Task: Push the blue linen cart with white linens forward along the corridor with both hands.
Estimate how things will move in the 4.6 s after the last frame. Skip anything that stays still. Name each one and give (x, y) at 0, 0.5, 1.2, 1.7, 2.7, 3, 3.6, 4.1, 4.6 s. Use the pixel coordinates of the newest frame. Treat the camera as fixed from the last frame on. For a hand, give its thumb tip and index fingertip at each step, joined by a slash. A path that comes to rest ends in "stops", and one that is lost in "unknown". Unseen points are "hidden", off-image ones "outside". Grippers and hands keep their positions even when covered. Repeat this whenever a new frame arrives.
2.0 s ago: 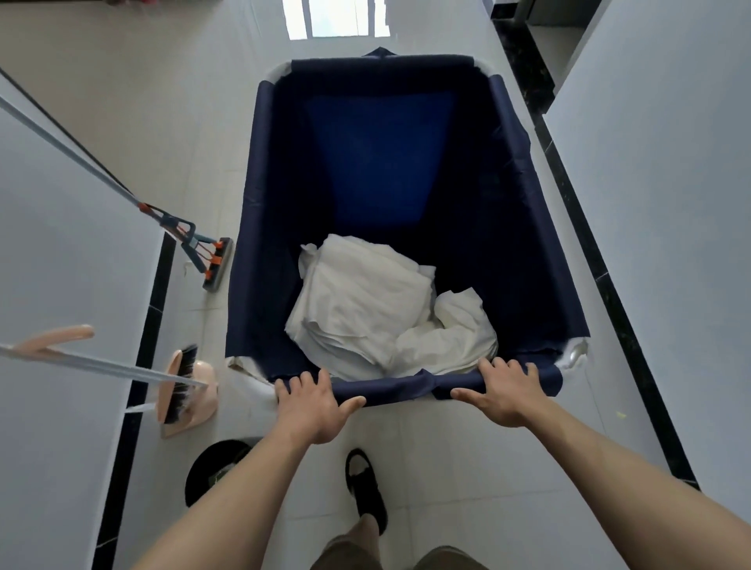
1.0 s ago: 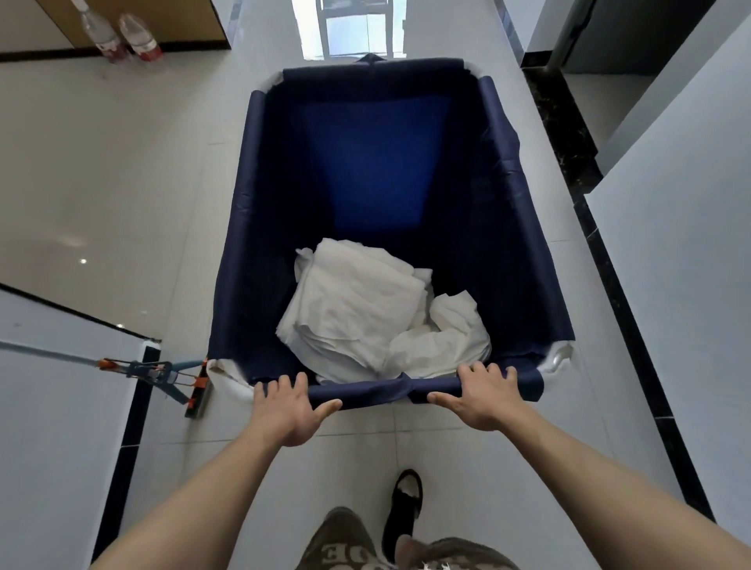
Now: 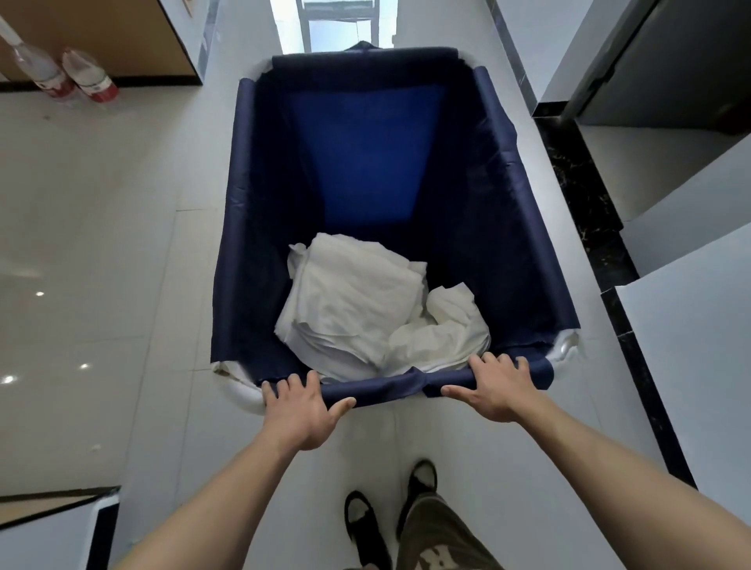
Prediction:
blue linen cart with white linens: (383, 226) (376, 114) (351, 11) outside outside outside outside outside outside
left hand: (352, 393)/(312, 383) (351, 238)/(313, 247) (336, 111)/(307, 121) (317, 47)/(292, 60) outside outside outside outside outside
right hand: (441, 384)/(472, 373) (423, 235)/(448, 236) (396, 100)/(419, 111) (369, 39)/(392, 54) outside outside outside outside outside

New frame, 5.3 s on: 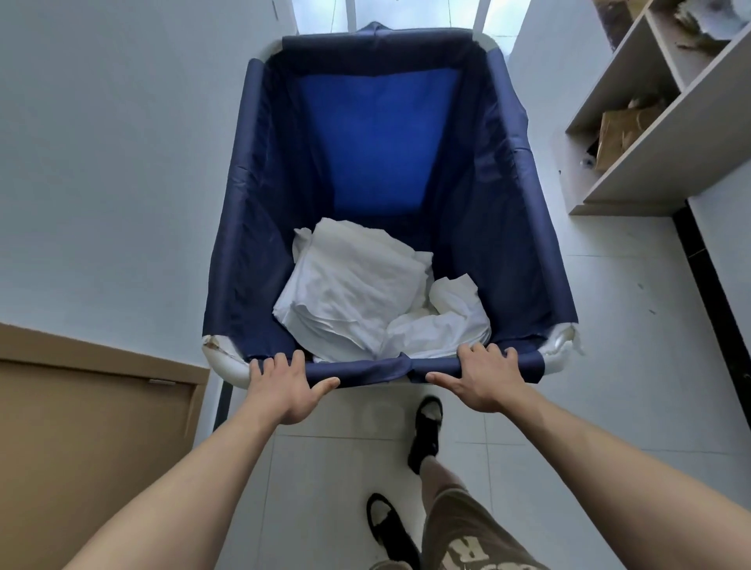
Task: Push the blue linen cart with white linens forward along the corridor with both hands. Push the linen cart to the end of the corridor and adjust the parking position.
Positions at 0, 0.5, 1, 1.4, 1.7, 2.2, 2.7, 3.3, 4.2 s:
blue linen cart with white linens: (383, 210) (386, 115) (387, 46) (377, 6) outside outside outside outside outside
left hand: (336, 375)/(297, 360) (350, 252)/(315, 251) (371, 170)/(337, 176) (372, 118)/(342, 131) (365, 86)/(336, 101) (353, 41)/(325, 55) (357, 9)/(329, 25) (333, 9)/(307, 24) (263, 22)/(245, 30)
right hand: (428, 372)/(464, 365) (431, 243)/(458, 247) (442, 157)/(466, 161) (435, 96)/(459, 107) (425, 63)/(447, 78) (408, 25)/(428, 37) outside/(426, 6) outside/(406, 11) (319, 18)/(342, 33)

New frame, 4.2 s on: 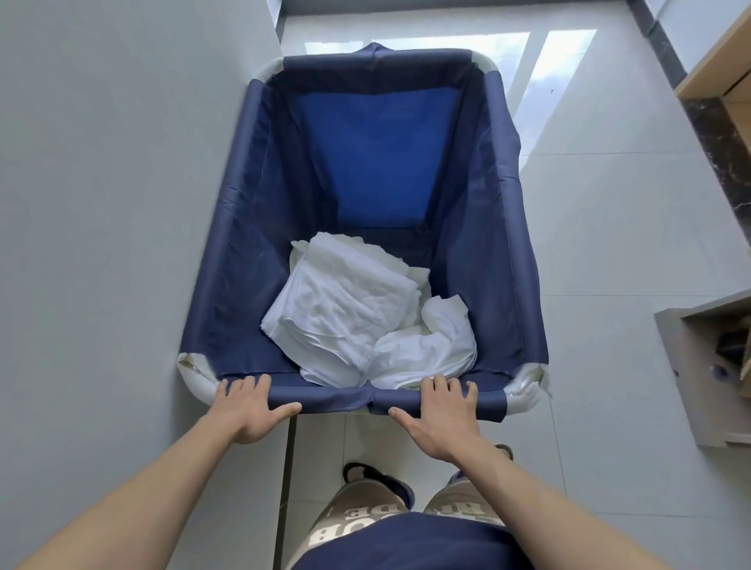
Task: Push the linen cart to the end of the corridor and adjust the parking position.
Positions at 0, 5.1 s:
blue linen cart with white linens: (371, 233) (409, 147)
left hand: (299, 400)/(267, 376) (505, 133)/(485, 159)
right hand: (394, 405)/(426, 393) (493, 89)/(478, 89)

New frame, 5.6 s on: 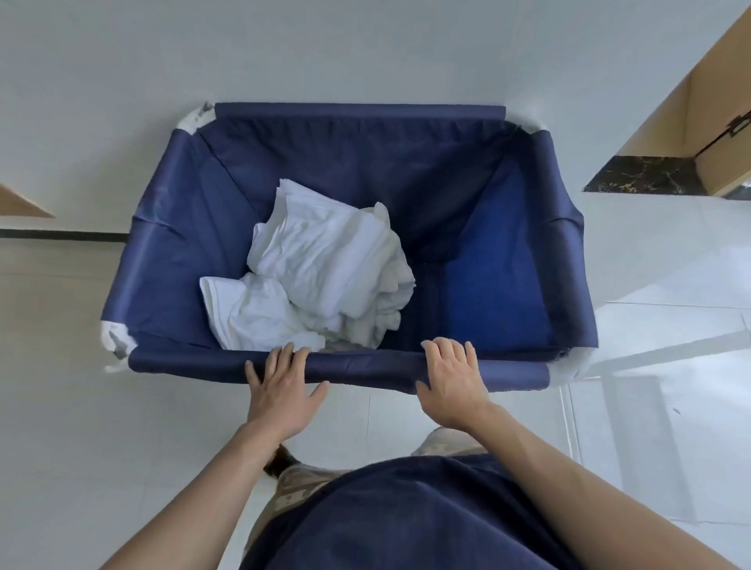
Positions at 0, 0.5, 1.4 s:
blue linen cart with white linens: (358, 244) (331, 242) (318, 241)
left hand: (323, 377)/(306, 347) (184, 371)/(185, 339) (184, 368)/(178, 351)
right hand: (419, 378)/(424, 342) (233, 373)/(264, 344) (236, 374)/(262, 349)

